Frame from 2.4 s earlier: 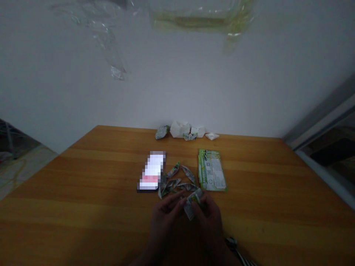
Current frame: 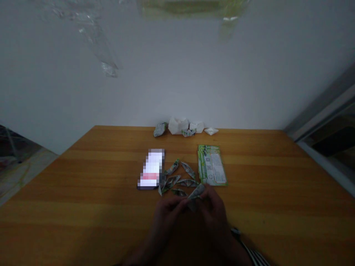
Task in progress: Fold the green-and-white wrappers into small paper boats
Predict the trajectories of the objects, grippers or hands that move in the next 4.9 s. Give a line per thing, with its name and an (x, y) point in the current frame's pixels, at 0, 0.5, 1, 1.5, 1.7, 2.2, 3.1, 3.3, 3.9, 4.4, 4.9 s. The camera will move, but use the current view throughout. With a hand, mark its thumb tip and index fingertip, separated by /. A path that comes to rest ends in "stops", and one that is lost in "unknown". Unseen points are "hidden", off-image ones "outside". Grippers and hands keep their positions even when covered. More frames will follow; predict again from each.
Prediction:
green-and-white folded wrapper: (195, 197) (194, 197) (192, 198) (191, 200) (192, 200) (193, 202) (195, 208) (193, 212) (190, 211) (190, 209) (189, 208)
left hand: (191, 201)/(192, 204) (187, 194)/(192, 205) (186, 196)/(188, 209) (186, 196)/(189, 208) (188, 196)/(191, 208) (192, 199)/(196, 205) (192, 201)/(193, 214) (193, 199)/(193, 216) (188, 197)/(190, 214) (190, 200)/(190, 213) (192, 203)/(190, 209)
right hand: (197, 199)/(201, 204) (196, 199)/(199, 204) (194, 201)/(195, 207) (195, 197)/(195, 206) (195, 196)/(195, 204) (195, 193)/(197, 202) (196, 199)/(200, 203) (194, 200)/(197, 206) (195, 201)/(197, 211) stops

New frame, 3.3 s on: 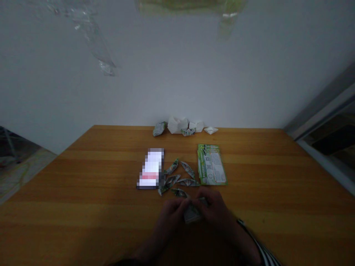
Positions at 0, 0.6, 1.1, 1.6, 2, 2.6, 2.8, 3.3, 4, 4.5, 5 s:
green-and-white folded wrapper: (192, 211) (189, 211) (190, 209) (188, 207) (188, 206) (188, 200) (189, 207) (190, 205) (188, 208) (190, 212) (190, 213)
left hand: (192, 199)/(192, 215) (187, 196)/(189, 213) (189, 200)/(189, 212) (191, 202)/(190, 208) (195, 220)/(189, 190) (185, 201)/(183, 205) (188, 204)/(186, 205) (183, 201)/(186, 195) (184, 199)/(183, 211) (186, 206)/(186, 223) (188, 209)/(183, 225)
right hand: (194, 200)/(197, 205) (194, 201)/(196, 210) (194, 204)/(196, 214) (193, 202)/(196, 213) (193, 199)/(197, 208) (198, 195)/(188, 204) (193, 205)/(189, 200) (195, 203)/(190, 204) (193, 202)/(188, 208) (195, 205)/(194, 213) (197, 207)/(192, 216)

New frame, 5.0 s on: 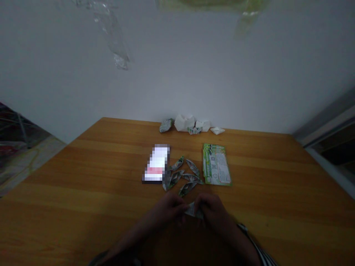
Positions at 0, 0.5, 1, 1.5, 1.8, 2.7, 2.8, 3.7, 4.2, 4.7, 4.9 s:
green-and-white folded wrapper: (194, 210) (194, 203) (198, 209) (197, 204) (196, 207) (194, 204) (196, 208) (196, 202) (192, 201) (194, 197) (196, 199)
left hand: (192, 206)/(187, 220) (191, 201)/(186, 216) (198, 205)/(191, 218) (195, 200)/(191, 210) (197, 201)/(191, 203) (188, 192)/(194, 196) (194, 198)/(194, 212) (193, 201)/(198, 207) (185, 193)/(189, 188) (191, 203)/(197, 192) (194, 206)/(200, 194)
right hand: (200, 205)/(195, 213) (198, 194)/(195, 191) (199, 196)/(201, 207) (195, 202)/(194, 202) (196, 206)/(195, 193) (200, 202)/(196, 206) (199, 203)/(193, 210) (197, 196)/(196, 201) (193, 199)/(194, 200) (198, 197)/(196, 200) (199, 197)/(197, 200)

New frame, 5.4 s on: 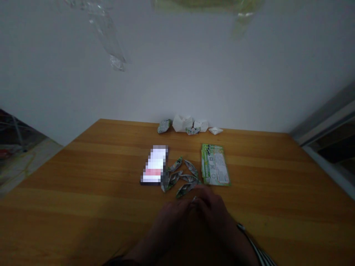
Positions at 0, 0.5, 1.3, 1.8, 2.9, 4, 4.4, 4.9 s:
left hand: (191, 209)/(198, 203) (191, 198)/(194, 192) (194, 210)/(198, 194) (190, 197)/(194, 200) (190, 203)/(189, 186) (190, 203)/(193, 191) (190, 209)/(194, 192) (189, 210)/(196, 196)
right hand: (196, 199)/(192, 196) (197, 200)/(193, 186) (195, 201)/(189, 187) (200, 198)/(195, 186) (199, 206)/(195, 187) (198, 197)/(197, 192) (202, 197)/(198, 192) (201, 197)/(201, 203)

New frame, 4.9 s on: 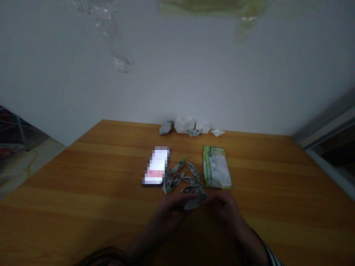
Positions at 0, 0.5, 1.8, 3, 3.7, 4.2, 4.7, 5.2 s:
green-and-white folded wrapper: (195, 199) (194, 199) (193, 194) (199, 205) (202, 213) (202, 211) (203, 211) (194, 202)
left hand: (191, 212)/(198, 199) (188, 197)/(193, 195) (192, 199)/(190, 191) (196, 210)/(202, 213) (201, 211)/(204, 222) (205, 216)/(210, 214) (204, 217)/(209, 208) (187, 203)/(196, 197)
right hand: (204, 200)/(203, 206) (203, 200)/(202, 197) (199, 205)/(195, 200) (205, 197)/(205, 202) (203, 195)/(203, 203) (204, 197)/(203, 204) (203, 197)/(201, 205) (202, 205)/(195, 194)

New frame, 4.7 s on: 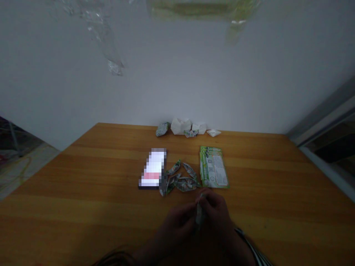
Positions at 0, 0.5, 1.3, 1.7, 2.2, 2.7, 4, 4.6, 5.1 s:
green-and-white folded wrapper: (200, 212) (191, 203) (191, 212) (187, 207) (194, 232) (194, 206) (189, 207) (189, 203) (188, 203)
left hand: (200, 218)/(205, 209) (183, 204)/(192, 198) (190, 197)/(194, 204) (187, 196)/(186, 193) (182, 195)/(186, 193) (185, 202)/(185, 190) (189, 204)/(189, 208) (191, 203)/(192, 190) (195, 214)/(194, 191)
right hand: (199, 198)/(198, 205) (198, 206)/(191, 195) (197, 209)/(190, 210) (198, 203)/(190, 202) (201, 197)/(197, 195) (199, 206)/(195, 208) (195, 211)/(194, 210) (197, 210)/(192, 210) (197, 207)/(194, 213)

